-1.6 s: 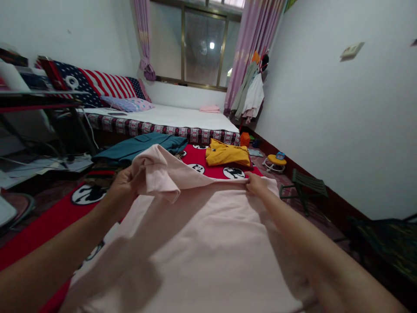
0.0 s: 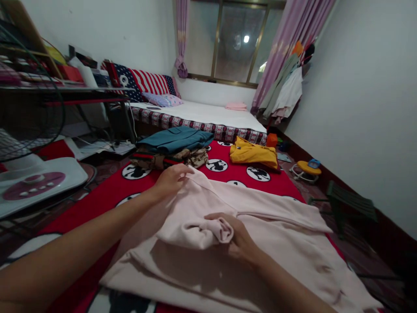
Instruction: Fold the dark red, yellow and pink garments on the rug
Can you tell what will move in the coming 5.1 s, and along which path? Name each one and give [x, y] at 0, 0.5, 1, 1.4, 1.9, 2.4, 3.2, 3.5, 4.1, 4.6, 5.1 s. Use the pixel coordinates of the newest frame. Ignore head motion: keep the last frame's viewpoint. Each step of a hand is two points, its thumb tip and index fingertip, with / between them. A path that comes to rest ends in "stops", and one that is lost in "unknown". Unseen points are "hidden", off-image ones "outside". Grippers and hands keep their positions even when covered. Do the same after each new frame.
pink sweatshirt: [222, 248] [224, 245] [216, 250] [218, 245] [221, 248] [227, 247] [227, 212] [227, 204] [221, 207] stops
left hand: [187, 180]/[196, 176] [184, 182]/[189, 187] [196, 183]/[200, 179] [193, 177]/[191, 172] [213, 226]/[213, 214] [214, 201]/[206, 203] unknown
right hand: [213, 244]/[206, 226] [238, 235]/[231, 222] [226, 259]/[221, 238] [305, 206]/[299, 197] [299, 221]/[292, 217] [316, 213]/[308, 209] unknown

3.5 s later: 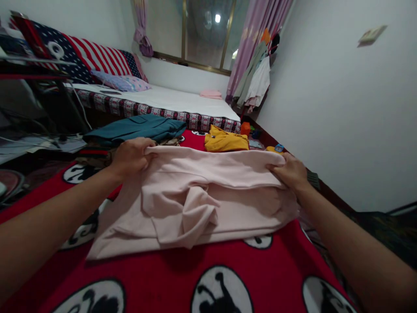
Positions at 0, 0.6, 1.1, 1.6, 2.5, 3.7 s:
pink sweatshirt: [202, 196] [195, 200] [194, 203] [199, 202] stops
left hand: [156, 155]/[156, 149] [148, 204]/[170, 192] [156, 198]/[167, 200] unknown
right hand: [267, 166]/[275, 160] [209, 211]/[199, 209] [260, 246]/[249, 246] [252, 166]/[253, 172] unknown

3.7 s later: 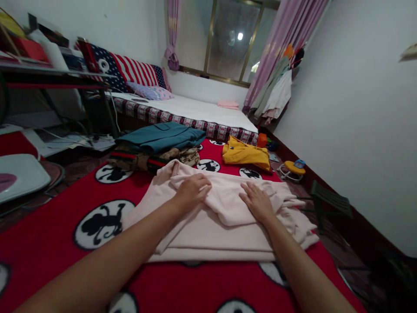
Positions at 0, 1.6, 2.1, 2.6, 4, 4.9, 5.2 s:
pink sweatshirt: [218, 216] [224, 216] [232, 208] [190, 212] [204, 233] [212, 227] [213, 227]
left hand: [210, 187]/[211, 189] [213, 206]/[221, 194] [223, 187]/[226, 174] unknown

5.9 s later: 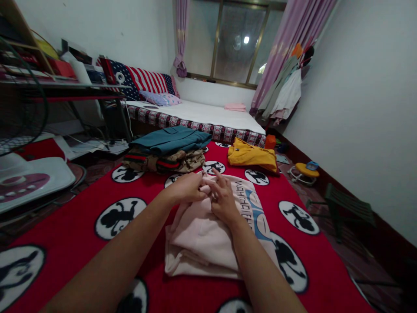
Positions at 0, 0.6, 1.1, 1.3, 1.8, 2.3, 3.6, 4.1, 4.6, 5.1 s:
pink sweatshirt: [214, 228] [211, 231] [212, 230] [212, 231] [213, 228] [215, 227] [252, 188] [248, 178] [198, 190] [207, 203]
left hand: [206, 195]/[200, 193] [205, 173]/[210, 172] [197, 172]/[201, 173] [197, 174]/[202, 175] [197, 172]/[200, 176] [216, 191]/[215, 178] [223, 189]/[231, 166] [220, 165]/[221, 162] [225, 145]/[226, 144] [192, 179]/[194, 174]
right hand: [216, 199]/[205, 183] [215, 202]/[203, 190] [213, 197]/[204, 183] [213, 197]/[204, 185] [214, 197]/[206, 184] [242, 181]/[241, 177] unknown

